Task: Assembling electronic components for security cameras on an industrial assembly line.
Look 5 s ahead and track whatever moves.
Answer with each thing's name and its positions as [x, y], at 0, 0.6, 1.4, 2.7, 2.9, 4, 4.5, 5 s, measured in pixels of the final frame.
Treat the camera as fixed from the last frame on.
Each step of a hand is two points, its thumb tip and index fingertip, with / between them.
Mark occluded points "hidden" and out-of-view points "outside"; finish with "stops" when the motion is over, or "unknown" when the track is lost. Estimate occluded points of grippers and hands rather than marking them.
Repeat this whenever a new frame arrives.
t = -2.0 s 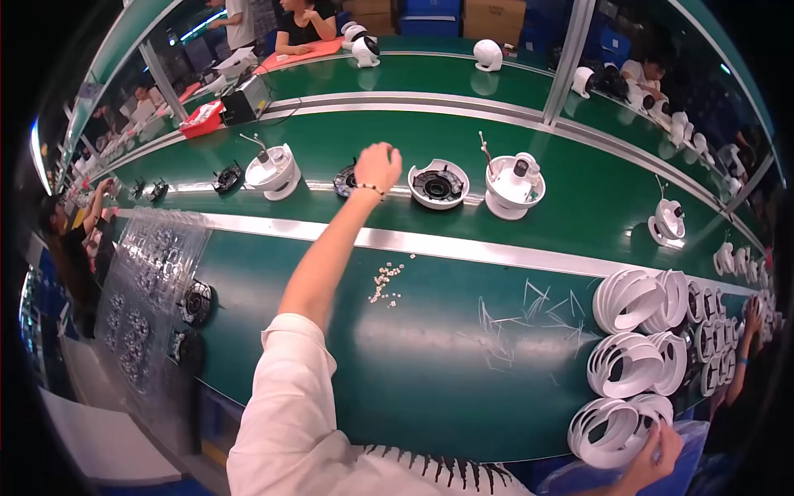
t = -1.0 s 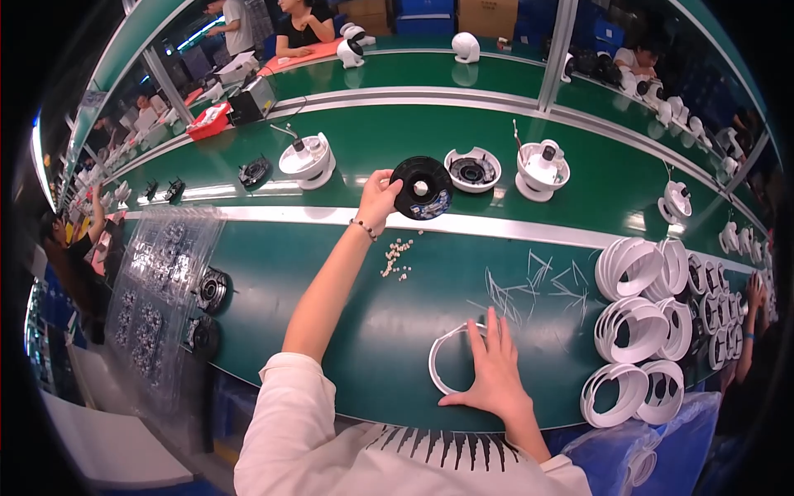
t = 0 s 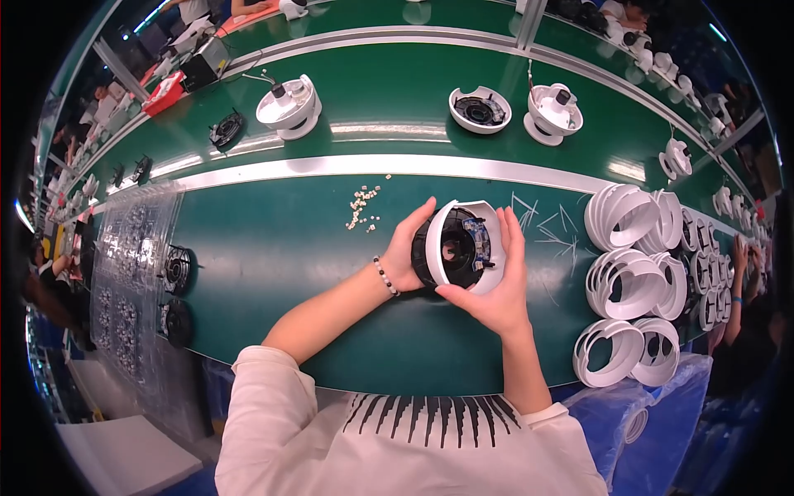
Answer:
black round base with circuit board: [453, 248] [438, 259] [422, 242] [525, 134] stops
white plastic ring housing: [466, 249] [440, 260] [426, 248] [525, 134] stops
black round base with circuit board: [227, 129] [227, 129] [227, 129] [227, 129] [227, 129] [319, 119] [305, 119] [425, 230]
white plastic ring housing: hidden hidden hidden [616, 348] [645, 343] [402, 324] [401, 303] [458, 224]
left hand: [433, 198]/[475, 216] [411, 192]/[468, 222] [406, 219]/[440, 231] [339, 124]/[343, 118] [299, 98]/[305, 91] [331, 108]/[321, 96] [310, 119]/[310, 106] [415, 246]/[441, 198]
right hand: [440, 291]/[510, 212] [427, 311]/[474, 213] [450, 270]/[459, 247] [649, 334]/[658, 335] [680, 332]/[684, 331] [399, 345]/[414, 283] [396, 343]/[423, 261] [431, 259]/[505, 198]

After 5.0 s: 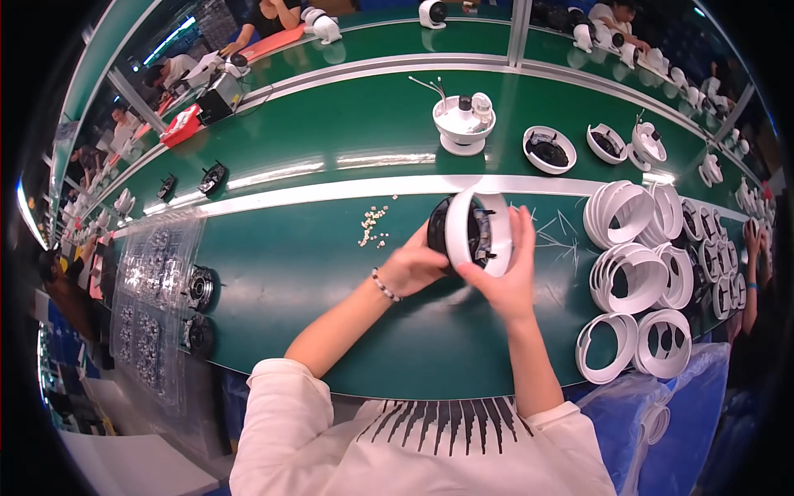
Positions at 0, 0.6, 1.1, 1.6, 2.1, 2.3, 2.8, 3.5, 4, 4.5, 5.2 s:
black round base with circuit board: [457, 232] [445, 244] [443, 239] [439, 243] [446, 232] [460, 233] [454, 247] [454, 173] [449, 144] [490, 152] [490, 152]
white plastic ring housing: [480, 234] [448, 246] [448, 243] [442, 247] [449, 237] [459, 238] [457, 250] [455, 174] [449, 144] [490, 152] [490, 152]
black round base with circuit board: [197, 335] [197, 335] [197, 335] [197, 335] [197, 335] [197, 335] [197, 335] [197, 335] [197, 335] [198, 332] [351, 299]
white plastic ring housing: [607, 347] [607, 347] [607, 347] [607, 347] [607, 347] [607, 347] [607, 347] [608, 340] hidden hidden [454, 325]
left hand: [443, 257]/[463, 213] [424, 203]/[469, 214] [432, 230]/[466, 208] [416, 210]/[463, 221] [432, 233]/[453, 195] [444, 235]/[455, 195] [428, 213]/[440, 238] [432, 162]/[437, 161] [449, 138]/[427, 127] [207, 343]/[200, 342] [324, 288]/[319, 263]
right hand: [458, 267]/[521, 209] [429, 292]/[488, 214] [427, 293]/[489, 213] [436, 302]/[477, 207] [420, 288]/[491, 214] [425, 283]/[499, 219] [477, 275]/[469, 260] [602, 333]/[615, 318] [579, 345]/[583, 344] [590, 319]/[594, 325] [466, 366]/[459, 361]

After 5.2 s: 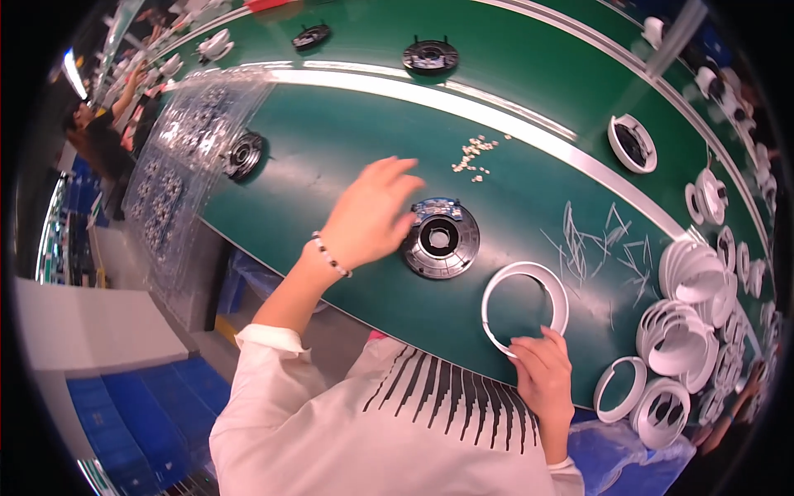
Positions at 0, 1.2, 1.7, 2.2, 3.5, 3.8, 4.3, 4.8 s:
black round base with circuit board: [439, 238] [493, 264] [479, 241] [487, 239] [501, 250] [502, 251] [505, 249] [584, 246]
white plastic ring housing: [525, 309] [538, 317] [542, 332] [531, 327] [517, 262] [499, 256] [504, 249] [584, 245]
left hand: [410, 213]/[418, 182] [496, 242]/[528, 206] [467, 209]/[468, 203] [468, 213]/[469, 204] [478, 207]/[520, 213] [478, 199]/[520, 211] [472, 211]/[514, 217] [554, 186]/[580, 199]
right hand: [517, 357]/[516, 351] [557, 337]/[568, 314] [549, 373]/[560, 361] [512, 374]/[536, 293] [483, 304]/[564, 225] [470, 291]/[554, 222] [466, 286]/[551, 218] [527, 283]/[620, 259]

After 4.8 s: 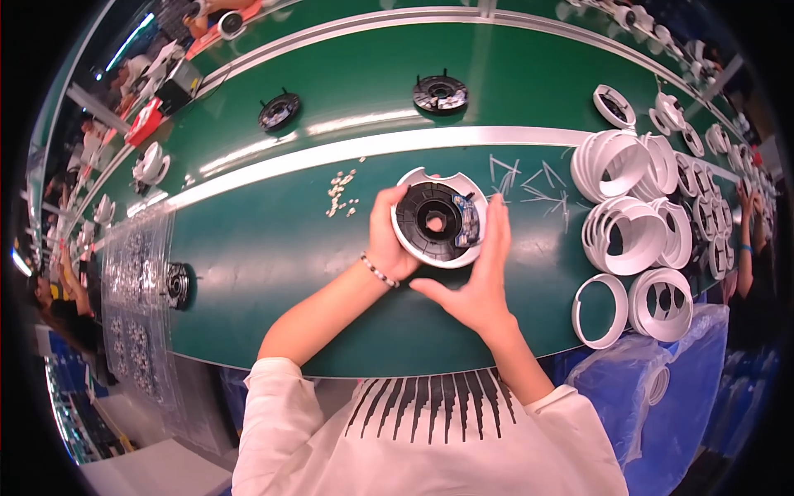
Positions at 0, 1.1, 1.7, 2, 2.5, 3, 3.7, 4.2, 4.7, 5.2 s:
black round base with circuit board: [437, 221] [456, 69] stops
white plastic ring housing: [439, 219] [456, 69] stops
black round base with circuit board: [439, 94] [471, 97] [484, 100] [433, 123] [380, 162] [362, 170] [338, 181] [389, 216] [379, 227] [376, 231]
white plastic ring housing: [600, 311] [481, 292] [451, 304] [441, 301] [400, 309] [369, 281] [435, 260] [393, 222] [377, 235] [374, 237]
left hand: [402, 183]/[439, 177] [477, 79]/[475, 58] [473, 84]/[468, 81] [409, 96]/[415, 96] [346, 136]/[354, 133] unknown
right hand: [423, 280]/[500, 206] [491, 345]/[488, 336] [439, 356]/[441, 340] [416, 343]/[421, 338] [374, 286]/[378, 289] [362, 335]/[373, 248] [412, 295]/[470, 219] [374, 272]/[452, 170] [370, 291]/[431, 176] [370, 287]/[423, 179]

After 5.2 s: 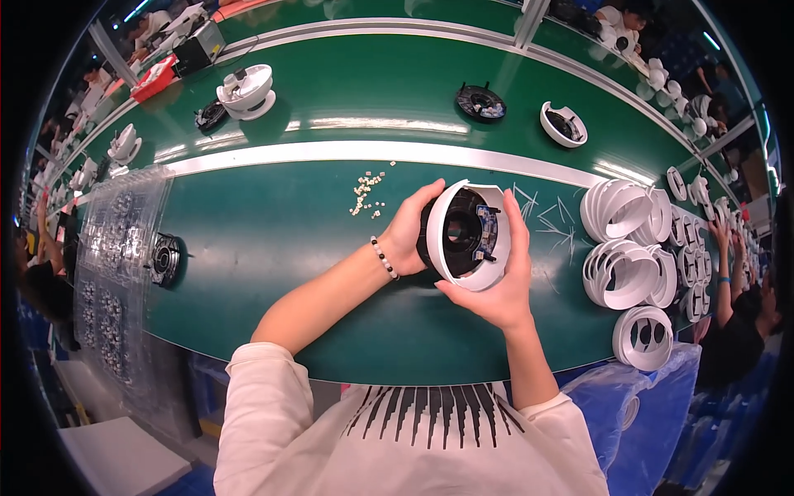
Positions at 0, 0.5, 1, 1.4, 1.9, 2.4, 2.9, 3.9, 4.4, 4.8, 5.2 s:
black round base with circuit board: [458, 233] [454, 242] [458, 240] [494, 181] [462, 99] [523, 98] stops
white plastic ring housing: [469, 237] [457, 245] [460, 243] [495, 180] [462, 99] [524, 98] stops
black round base with circuit board: [480, 103] [480, 103] [480, 103] [480, 103] [480, 103] [580, 119] [624, 128] [448, 225] [430, 243] [436, 246] [416, 240]
white plastic ring housing: [629, 275] [629, 275] [629, 275] [629, 275] [618, 280] [613, 305] [555, 317] [501, 239] [448, 247] [436, 248] [415, 239]
left hand: [441, 179]/[479, 199] [433, 188]/[476, 204] [440, 209]/[472, 196] [431, 148]/[457, 149] [409, 70]/[413, 73] [538, 119]/[528, 100] [535, 121]/[531, 107] [448, 217]/[443, 190] [420, 188]/[465, 210] [408, 183]/[465, 204] [385, 188]/[447, 202]
right hand: [445, 281]/[512, 198] [442, 295]/[488, 203] [424, 279]/[510, 213] [524, 282]/[588, 241] [645, 279]/[653, 274] [648, 301]/[655, 301] [583, 286]/[591, 279] [484, 282]/[550, 208] [415, 298]/[501, 206] [409, 301]/[482, 198] [396, 300]/[461, 182]

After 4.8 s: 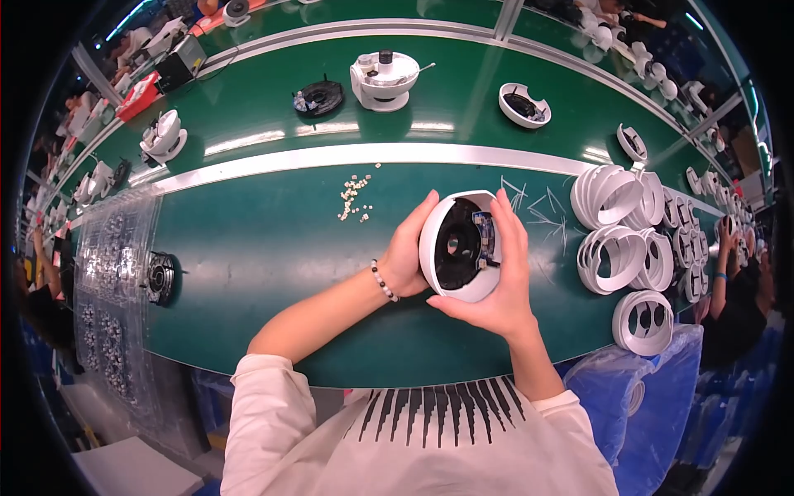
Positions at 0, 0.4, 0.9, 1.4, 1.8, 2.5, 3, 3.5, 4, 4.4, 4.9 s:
black round base with circuit board: [462, 244] [444, 240] [430, 227] [299, 114] [280, 108] [324, 90] stops
white plastic ring housing: [463, 247] [446, 240] [430, 226] [300, 113] [280, 107] [324, 90] stops
black round base with circuit board: [319, 99] [319, 99] [319, 99] [319, 99] [319, 99] [411, 84] [405, 113] [400, 149] [425, 236] [385, 246] [382, 249]
white plastic ring housing: [615, 258] [615, 258] [615, 258] [615, 258] [601, 260] [441, 325] [419, 325] [408, 322] [449, 238] [409, 249] [404, 256]
left hand: [430, 188]/[480, 204] [412, 194]/[465, 204] [403, 198]/[432, 179] [261, 112]/[279, 108] [248, 106]/[244, 109] [390, 87]/[387, 78] [369, 128]/[371, 116] [371, 168]/[364, 149] [386, 243]/[437, 212] [369, 188]/[418, 194] [363, 195]/[409, 208]
right hand: [437, 295]/[500, 201] [426, 295]/[481, 187] [397, 277]/[473, 193] [648, 265]/[662, 247] [634, 251]/[637, 240] [487, 307]/[489, 285] [410, 368]/[427, 280] [405, 365]/[448, 275] [426, 293]/[525, 205] [391, 308]/[479, 196] [391, 319]/[455, 200]

